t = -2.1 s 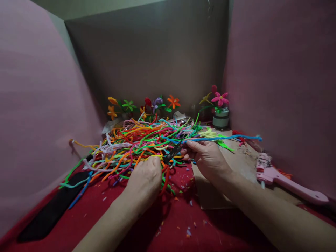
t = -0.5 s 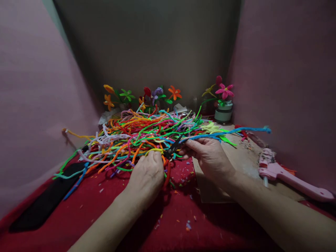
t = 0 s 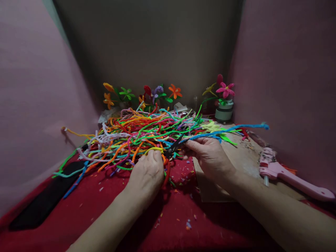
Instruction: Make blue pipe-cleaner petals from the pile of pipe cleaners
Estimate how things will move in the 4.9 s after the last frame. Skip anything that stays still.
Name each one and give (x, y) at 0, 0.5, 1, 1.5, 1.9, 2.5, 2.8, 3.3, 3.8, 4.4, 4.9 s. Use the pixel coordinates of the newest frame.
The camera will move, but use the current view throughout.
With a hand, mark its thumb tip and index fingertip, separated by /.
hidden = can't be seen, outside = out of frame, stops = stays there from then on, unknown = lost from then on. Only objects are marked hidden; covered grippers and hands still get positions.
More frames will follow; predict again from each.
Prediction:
scissors with red and yellow handles: (166, 153) (166, 154) (141, 144) (140, 145) (143, 149) (132, 144) (127, 143) (147, 148) (151, 149) (163, 151) (163, 155)
blue pipe cleaner: (220, 132) (218, 131) (208, 133) (204, 135) (199, 133) (197, 124) (173, 120) (187, 135) (187, 143) (195, 141) (194, 143)
left hand: (154, 162)/(158, 163) (154, 164)/(157, 165) (161, 147)/(154, 145) (164, 149)/(156, 147) (161, 151)/(156, 149) (158, 149)/(152, 149) (153, 146)/(148, 144) (169, 155)/(163, 153) (172, 158)/(166, 157) (176, 168)/(172, 164) (172, 172)/(166, 171)
right hand: (184, 141)/(181, 144) (183, 141)/(181, 146) (185, 142)/(184, 146) (180, 147)/(179, 153) (180, 151)/(180, 155) (191, 144)/(189, 148) (173, 156)/(173, 163) (177, 150)/(174, 156) (175, 154)/(175, 159) (175, 156)/(177, 162) (174, 156)/(177, 161)

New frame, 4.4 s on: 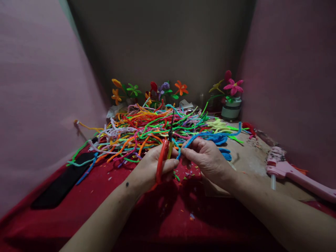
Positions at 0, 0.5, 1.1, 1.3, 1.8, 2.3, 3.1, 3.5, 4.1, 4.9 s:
scissors with red and yellow handles: (169, 144) (169, 148) (157, 144) (155, 143) (144, 137) (162, 145) (172, 148) (170, 147) stops
blue pipe cleaner: (201, 136) (199, 137) (198, 132) (197, 132) (204, 133) (200, 137) (218, 129) (212, 130) (210, 132) (206, 134)
left hand: (181, 161)/(177, 157) (178, 164)/(172, 164) (166, 159)/(159, 159) (163, 158)/(155, 158) (162, 143)/(158, 142) (177, 152)/(170, 149) (161, 158)/(166, 157) (158, 157)/(162, 156) (157, 154)/(160, 155) (157, 152)/(158, 154)
right hand: (180, 150)/(182, 155) (179, 149)/(182, 155) (196, 128)/(195, 133) (197, 127)/(198, 131) (191, 137)/(194, 136) (188, 143)/(188, 142) (196, 133)/(193, 134) (195, 133)/(191, 135) (196, 136)/(190, 138) (195, 139)/(191, 140)

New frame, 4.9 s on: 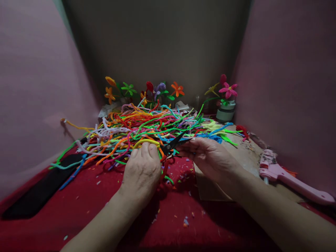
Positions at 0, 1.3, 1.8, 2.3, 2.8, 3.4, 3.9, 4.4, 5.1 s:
blue pipe cleaner: (202, 136) (216, 131) (209, 131) (206, 131) (207, 130) (202, 130) (201, 128) (202, 128) (194, 133)
left hand: (151, 154)/(152, 156) (154, 161)/(158, 162) (152, 161)/(157, 163) (153, 160)/(157, 162) (154, 161)/(159, 163) (155, 162)/(159, 164) (156, 162)/(160, 164) (155, 161)/(159, 163) (177, 159)/(169, 160)
right hand: (190, 141)/(186, 142) (192, 134)/(192, 135) (190, 137)/(189, 138) (188, 139)/(188, 140) (188, 139)/(187, 140) (188, 142)/(191, 145) (188, 142)/(191, 146) (188, 144)/(191, 147) (187, 138)/(188, 144)

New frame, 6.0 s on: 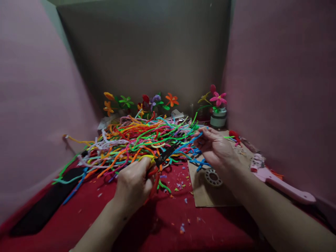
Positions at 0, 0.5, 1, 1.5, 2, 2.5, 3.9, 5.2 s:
scissors with red and yellow handles: (156, 164) (157, 166) (128, 173) (102, 179) stops
blue pipe cleaner: (190, 142) (188, 146) (190, 138) (188, 136) (183, 148) (172, 152) (166, 149) (170, 147)
right hand: (203, 128)/(205, 128) (182, 145)/(179, 148) (195, 136)/(195, 133) (192, 134)/(191, 131) (189, 137)/(185, 141) (173, 158)/(170, 162) (176, 156)/(171, 166) (173, 158)/(176, 163)

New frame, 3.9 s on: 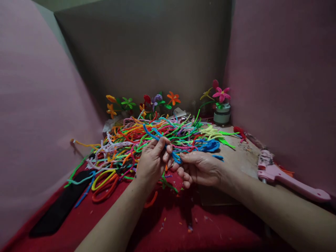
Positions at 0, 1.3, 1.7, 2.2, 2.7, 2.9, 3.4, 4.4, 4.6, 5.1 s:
blue pipe cleaner: (170, 150) (173, 147) (175, 149) (170, 144) (168, 144) (170, 144) (177, 157) (171, 158) (172, 150) (172, 149)
left hand: (168, 138)/(170, 142) (178, 148)/(172, 156) (179, 149)/(175, 157) (174, 146)/(169, 154) (172, 145)/(167, 152) (171, 148)/(171, 149) (169, 156)/(172, 159) (174, 155)/(175, 155) (174, 154)/(172, 159) (170, 148)/(167, 154)
right hand: (180, 157)/(175, 167) (177, 159)/(180, 164) (180, 158)/(177, 163) (173, 154)/(174, 159) (171, 151)/(174, 154) (173, 151)/(175, 153) (175, 160)/(178, 162) (175, 154)/(177, 159) (176, 158)/(177, 164) (174, 154)/(174, 159)

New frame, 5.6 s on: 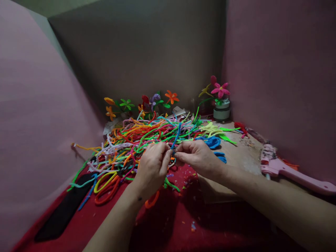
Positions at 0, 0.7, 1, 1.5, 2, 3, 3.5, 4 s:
blue pipe cleaner: (173, 148) (174, 153) (174, 152) (174, 154) (176, 155) (176, 158) (178, 153) (187, 145)
left hand: (171, 151)/(169, 157) (171, 149)/(170, 155) (171, 150)/(170, 154) (172, 149)/(169, 153) (170, 152)/(172, 154) (175, 149)/(174, 156) (173, 149)/(174, 144) (184, 163)/(192, 160)
right hand: (175, 153)/(175, 160) (174, 157)/(177, 162) (176, 155)/(177, 160) (173, 156)/(175, 160) (173, 160)/(177, 165) (174, 163)/(178, 169) (175, 154)/(176, 155) (182, 141)/(185, 142)

